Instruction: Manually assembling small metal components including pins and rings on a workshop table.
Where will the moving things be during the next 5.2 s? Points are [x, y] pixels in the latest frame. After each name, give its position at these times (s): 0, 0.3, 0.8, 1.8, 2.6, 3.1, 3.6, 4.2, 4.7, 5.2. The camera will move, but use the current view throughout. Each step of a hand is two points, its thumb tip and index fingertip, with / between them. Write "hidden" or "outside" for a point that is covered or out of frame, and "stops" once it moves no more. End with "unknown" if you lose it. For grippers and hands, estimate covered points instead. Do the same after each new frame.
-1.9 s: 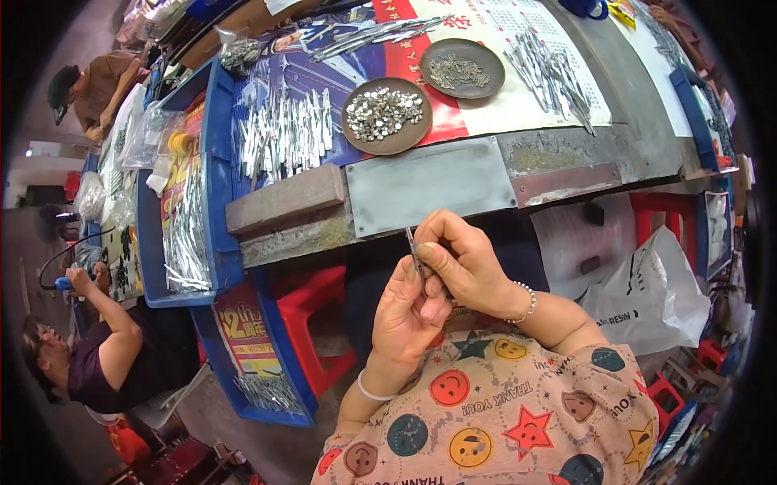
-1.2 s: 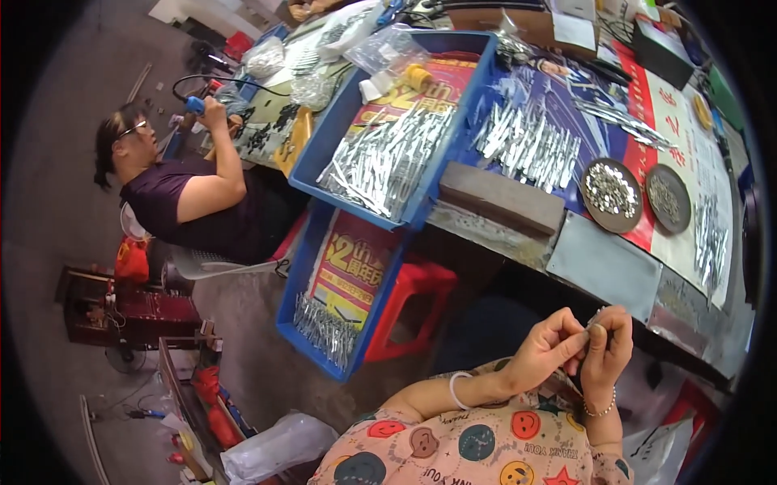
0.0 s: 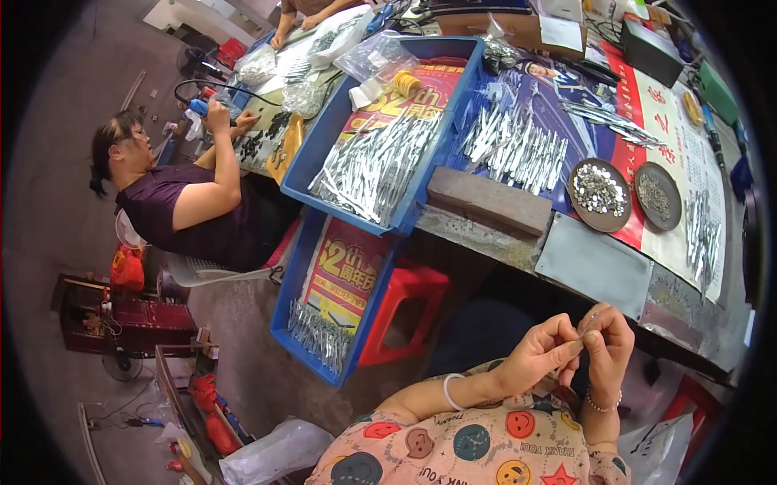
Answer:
thin silver metal strip: [584, 333] [581, 331] [584, 330] [579, 349] [574, 347] [542, 337] [565, 338] [570, 328] [566, 324] [573, 332]
left hand: [576, 344]/[571, 348] [573, 341]/[569, 343] [576, 343]/[572, 347] [573, 355]/[573, 360] [567, 353]/[575, 351] [535, 349]/[543, 342] [555, 349]/[565, 344] [560, 343]/[567, 335] [554, 340]/[564, 324] [565, 346]/[576, 330]
right hand: [585, 331]/[593, 336] [584, 331]/[591, 335] [585, 334]/[594, 337] [581, 353]/[582, 345] [631, 310]/[629, 301] [618, 229]/[616, 216] [624, 231]/[624, 225] [604, 331]/[611, 323] [568, 352]/[575, 346] [572, 340]/[584, 339]

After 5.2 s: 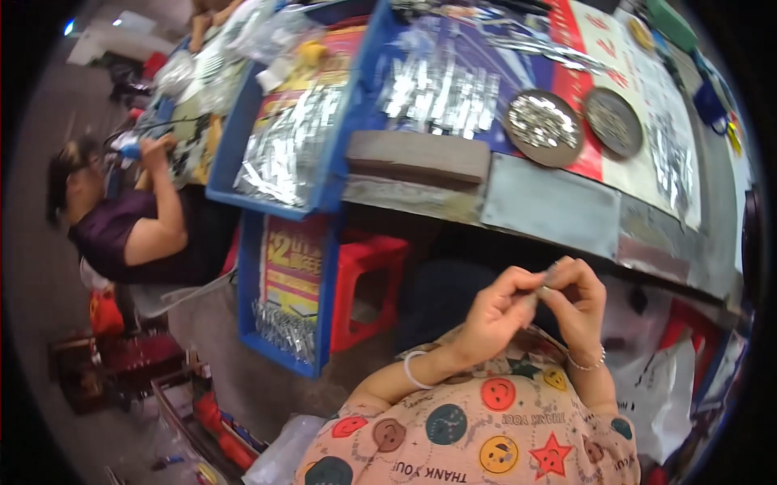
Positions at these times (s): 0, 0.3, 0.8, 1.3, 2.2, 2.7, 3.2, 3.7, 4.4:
thin silver metal strip: [543, 283] [546, 287] [543, 272] [542, 272] [552, 280] [536, 291] [541, 299] [540, 287] [540, 284]
left hand: [536, 299]/[545, 280] [536, 302]/[547, 284] [530, 290]/[539, 270] [529, 293]/[537, 275] [536, 303]/[548, 285] [526, 315]/[526, 295] [526, 312]/[532, 304] [531, 304]/[539, 285] [532, 301]/[534, 286]
right hand: [543, 291]/[556, 289] [546, 293]/[557, 281] [540, 280]/[548, 275] [538, 280]/[546, 281] [540, 289]/[544, 285] [548, 284]/[591, 250] [534, 293]/[539, 297] [538, 283]/[546, 292] [536, 279]/[545, 286]

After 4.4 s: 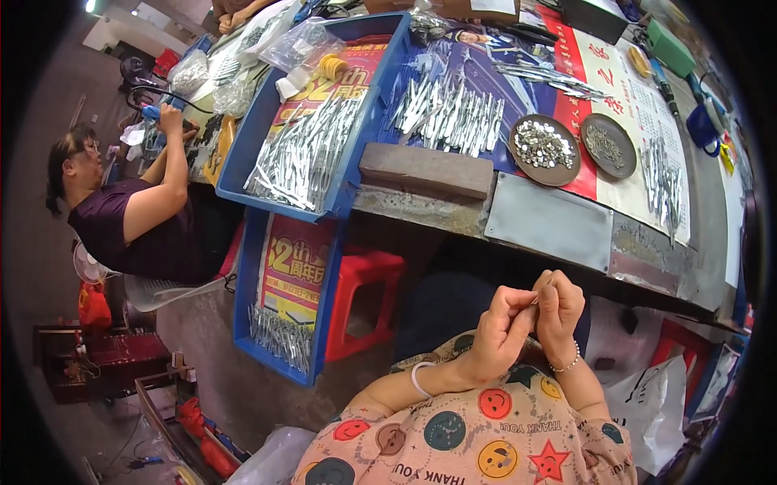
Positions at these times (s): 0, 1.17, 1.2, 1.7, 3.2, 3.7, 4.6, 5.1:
thin silver metal strip: [538, 295] [535, 285] [534, 286] [532, 279] [556, 295] [555, 287] [470, 96] [479, 78]
left hand: [530, 310]/[532, 296] [528, 305]/[528, 293] [528, 306]/[529, 294] [518, 305]/[517, 293] [533, 303]/[548, 300] [531, 300]/[534, 294] [467, 108]/[465, 101] [479, 82]/[478, 72]
right hand: [535, 289]/[542, 297] [534, 290]/[554, 278] [536, 289]/[554, 281] [515, 288]/[528, 294] [557, 277]/[550, 302] [559, 279]/[546, 303] [591, 266]/[590, 272] [575, 271]/[585, 271]

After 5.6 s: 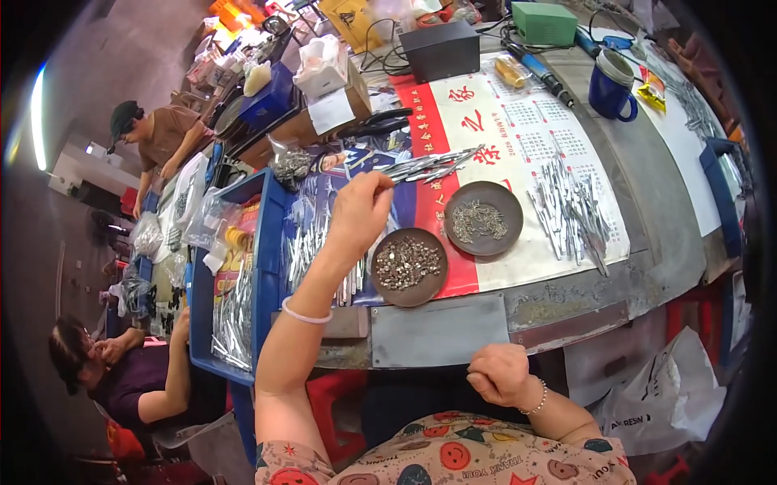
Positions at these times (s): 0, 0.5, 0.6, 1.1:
thin silver metal strip: [396, 178] [462, 157] [463, 159] [390, 210]
left hand: [393, 191]/[393, 187] [450, 163]/[443, 160] [449, 162]/[443, 158] [462, 322]/[450, 316]
right hand: [466, 374]/[477, 371] [461, 374]/[471, 372] [464, 372]/[473, 371] [503, 343]/[505, 325]

